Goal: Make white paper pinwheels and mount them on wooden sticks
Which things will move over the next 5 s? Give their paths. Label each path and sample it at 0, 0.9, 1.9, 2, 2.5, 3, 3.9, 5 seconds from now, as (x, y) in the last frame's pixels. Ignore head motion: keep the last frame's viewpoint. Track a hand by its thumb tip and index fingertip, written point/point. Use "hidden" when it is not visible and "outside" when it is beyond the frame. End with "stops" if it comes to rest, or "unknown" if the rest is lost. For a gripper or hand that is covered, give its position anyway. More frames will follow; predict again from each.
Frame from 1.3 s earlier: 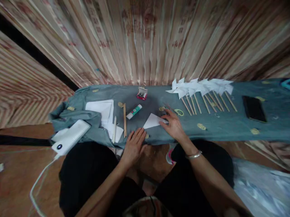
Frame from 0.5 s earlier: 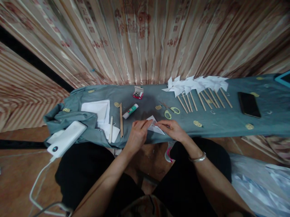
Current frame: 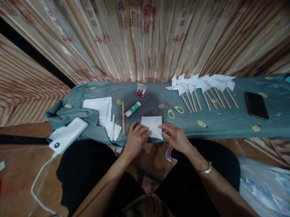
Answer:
left hand: (148, 135)/(151, 133) (146, 134)/(151, 131) (154, 141)/(158, 131) (154, 141)/(157, 130) (154, 140)/(155, 129) (154, 140)/(154, 128) (153, 141)/(154, 129) (141, 148)/(143, 134)
right hand: (162, 131)/(156, 128) (160, 132)/(155, 130) (156, 123)/(159, 124) (156, 122)/(159, 125) (155, 122)/(158, 124) (155, 122)/(158, 124) (159, 125)/(162, 116) (165, 121)/(163, 116)

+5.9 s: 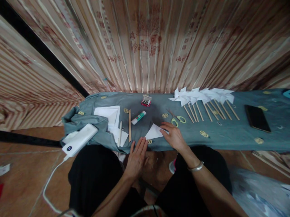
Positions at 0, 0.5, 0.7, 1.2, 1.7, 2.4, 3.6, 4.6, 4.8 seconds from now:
white paper square: (155, 132) (155, 133) (155, 133) (156, 129) (161, 128) (150, 122) (142, 112) (147, 116) (147, 116)
green-handled scissors: (175, 118) (175, 118) (175, 118) (175, 118) (175, 118) (174, 118) (162, 135) stops
left hand: (146, 155)/(148, 141) (145, 155)/(148, 142) (145, 155)/(148, 142) (145, 149)/(142, 135) (157, 131)/(156, 137) (147, 124)/(146, 124) (140, 115)/(139, 115) (144, 119)/(143, 119) (144, 119)/(144, 119)
right hand: (161, 129)/(158, 129) (160, 134)/(161, 134) (161, 136)/(160, 137) (162, 134)/(161, 134) (166, 133)/(164, 133) (174, 122)/(175, 118) (161, 140)/(155, 135) (161, 141)/(155, 137) (161, 142)/(155, 137)

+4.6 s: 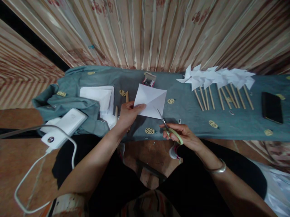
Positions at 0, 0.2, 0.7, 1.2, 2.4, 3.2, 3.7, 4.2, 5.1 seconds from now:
white paper square: (150, 101) (150, 102) (150, 102) (150, 102) (150, 102) (152, 104) (153, 105) (154, 106) (155, 107)
left hand: (146, 105)/(145, 105) (147, 105)/(145, 105) (147, 106)/(145, 105) (147, 106)/(145, 106) (147, 106)/(145, 106) (148, 108)/(146, 108) (149, 109)/(148, 108) (149, 110)/(148, 110) (151, 111)/(149, 110)

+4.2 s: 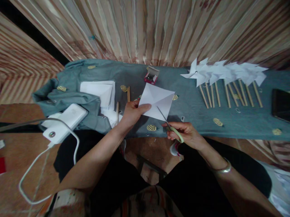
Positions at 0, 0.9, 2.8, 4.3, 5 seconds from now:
white paper square: (156, 101) (158, 103) (168, 123) (145, 95) (142, 93)
green-handled scissors: (168, 124) (168, 124) (186, 103) (166, 109) (157, 122)
right hand: (168, 134)/(162, 126) (168, 134)/(162, 127) (178, 117)/(176, 104) (159, 116)/(157, 111) (155, 131)/(151, 128)

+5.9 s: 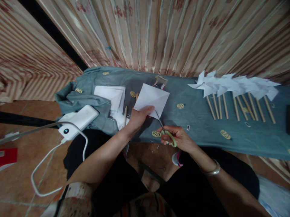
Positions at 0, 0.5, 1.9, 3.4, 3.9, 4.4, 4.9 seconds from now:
white paper square: (152, 101) (151, 100) (155, 103) (157, 105) (157, 104) (157, 104) (151, 100)
left hand: (154, 106)/(150, 103) (154, 107)/(151, 106) (157, 112)/(154, 110) (159, 114)/(155, 112) (159, 114)/(156, 112) (159, 114)/(156, 111) (156, 109)/(152, 106)

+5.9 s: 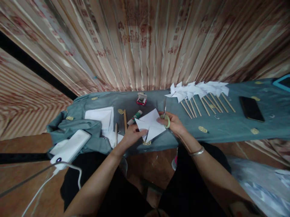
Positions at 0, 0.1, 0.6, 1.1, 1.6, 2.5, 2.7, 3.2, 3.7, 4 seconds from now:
white paper square: (151, 124) (150, 121) (145, 117) (136, 112) (137, 112) stops
green-handled scissors: (165, 115) (165, 113) (161, 114) (154, 124) (152, 132) stops
left hand: (148, 131)/(147, 130) (146, 126)/(145, 126) (143, 120)/(142, 120) (133, 115)/(132, 115) (133, 115)/(133, 115) (135, 115)/(134, 116) stops
right hand: (157, 122)/(158, 115) (157, 120)/(158, 115) (153, 117)/(154, 116) (151, 125)/(147, 126) (149, 136)/(147, 138) (149, 139)/(147, 138) stops

